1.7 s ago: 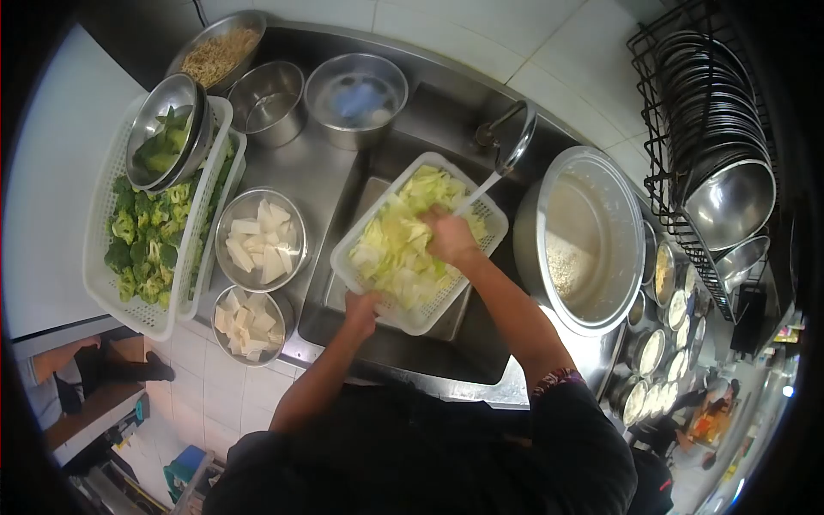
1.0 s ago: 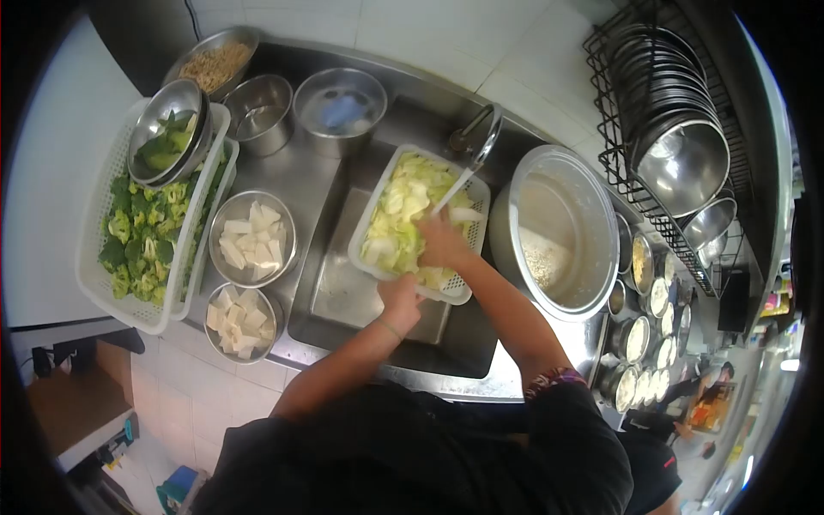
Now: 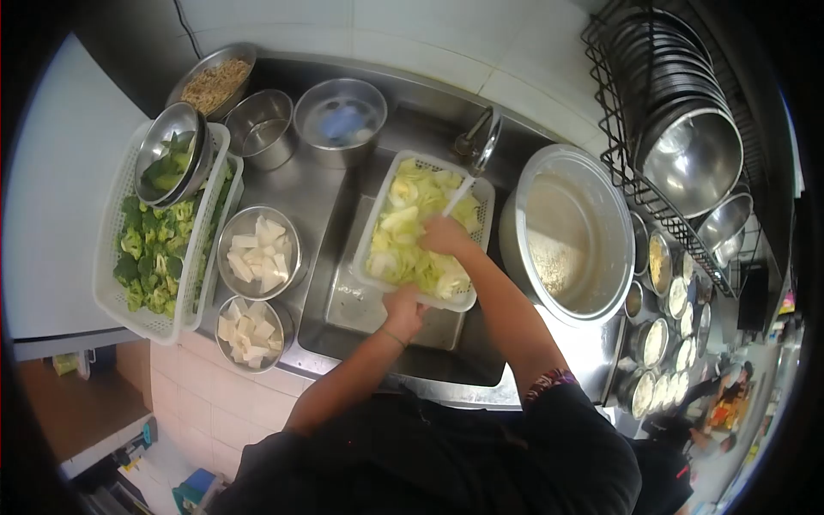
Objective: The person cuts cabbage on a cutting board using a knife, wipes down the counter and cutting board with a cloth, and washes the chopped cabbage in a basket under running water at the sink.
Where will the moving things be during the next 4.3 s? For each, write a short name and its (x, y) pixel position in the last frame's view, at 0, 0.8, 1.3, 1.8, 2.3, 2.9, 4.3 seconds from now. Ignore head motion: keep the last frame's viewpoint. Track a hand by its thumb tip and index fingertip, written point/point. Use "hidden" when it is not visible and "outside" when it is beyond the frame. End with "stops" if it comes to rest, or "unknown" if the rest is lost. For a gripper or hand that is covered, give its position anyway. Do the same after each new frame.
chopped cabbage: (418, 229) (421, 234) (414, 233) (418, 227) (417, 239) (420, 232) (434, 236)
right hand: (416, 243)/(422, 218) (419, 229)/(428, 206) (429, 218)/(429, 201) (407, 256)/(394, 214) (433, 231)/(428, 192) (429, 262)/(418, 218) (434, 248)/(426, 228)

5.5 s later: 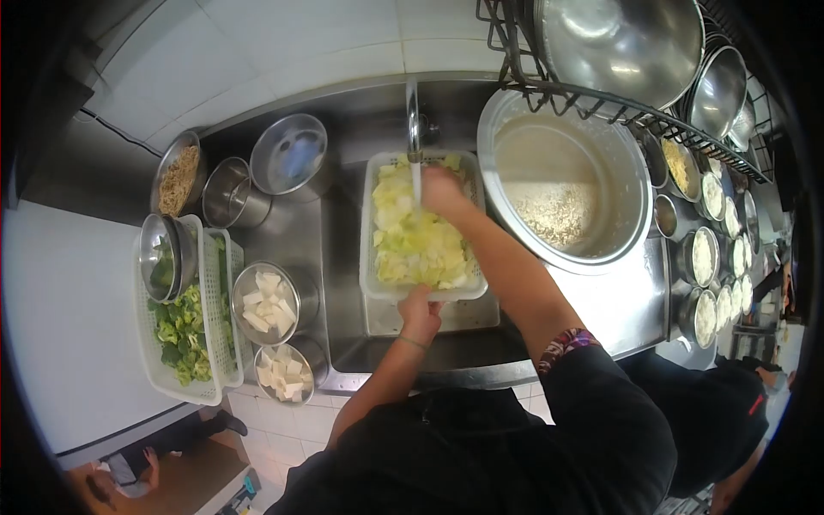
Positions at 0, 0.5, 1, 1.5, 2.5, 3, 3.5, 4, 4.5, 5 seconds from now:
right hand: (425, 195)/(417, 176) (407, 255)/(406, 226) (408, 229)/(411, 201) (418, 273)/(389, 237) (396, 240)/(389, 206) (397, 275)/(380, 241) (403, 210)/(413, 170) (408, 225)/(411, 199) (438, 229)/(411, 206) (398, 217)/(384, 186)

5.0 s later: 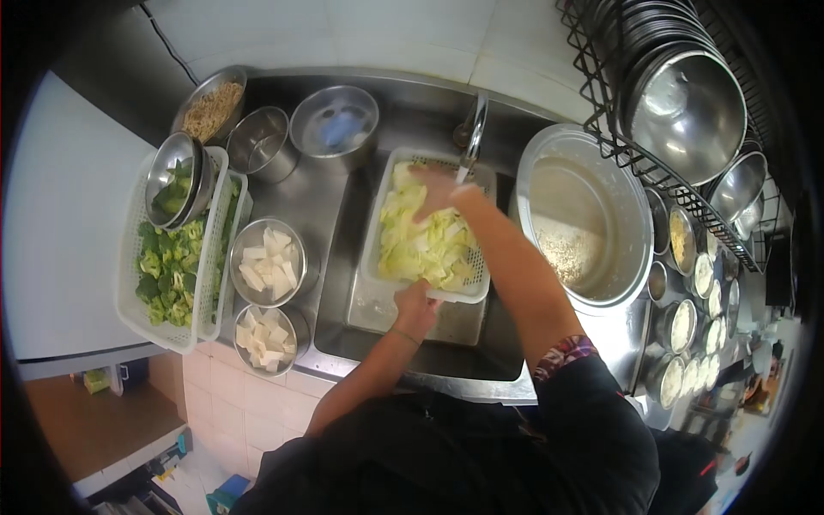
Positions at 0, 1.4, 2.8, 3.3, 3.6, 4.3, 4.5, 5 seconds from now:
white plastic basket: (430, 225) (434, 226) (431, 227) (433, 226) (420, 222) stops
left hand: (429, 283)/(421, 273) (433, 282)/(427, 274) (433, 281)/(425, 272) (432, 281)/(425, 272) (417, 279)/(412, 273) (437, 227)/(436, 229) (473, 184)/(472, 184) (456, 187)/(444, 183)
right hand: (421, 215)/(415, 182) (437, 223)/(434, 191) (428, 198)/(430, 173) (443, 195)/(446, 185) (469, 270)/(489, 253) (442, 286)/(437, 271) stops

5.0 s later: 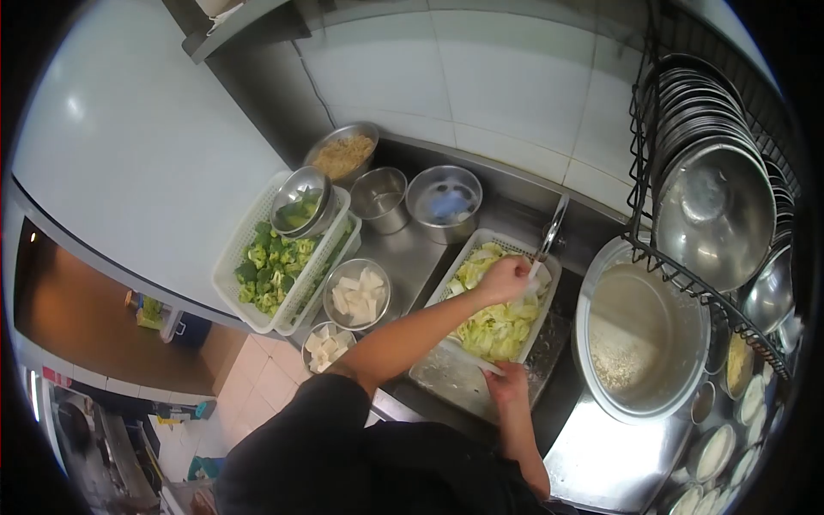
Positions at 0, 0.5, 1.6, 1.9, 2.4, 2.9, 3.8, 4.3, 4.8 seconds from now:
white plastic basket: (492, 300) (495, 311) (493, 342) (491, 311) (467, 346) (457, 358) (459, 349) (472, 328) (431, 198)
chopped cabbage: (492, 305) (495, 312) (492, 341) (491, 313) (466, 345) (455, 357) (457, 346) (476, 326) (430, 198)
left hand: (530, 277)/(522, 271) (446, 308)/(438, 305) (455, 336)/(460, 333) (461, 339)/(464, 330) (438, 370)/(440, 356) (426, 389)/(427, 374) (421, 384)/(410, 350) (392, 367)/(404, 354) (343, 382)/(359, 371)
right hand: (494, 361)/(498, 353) (502, 379)/(506, 367) (528, 404)/(528, 386) (539, 365)/(548, 358) (549, 300)/(547, 298) (562, 231)/(560, 228) (484, 411)/(492, 387) (476, 404)/(484, 379) (475, 242)/(480, 226)

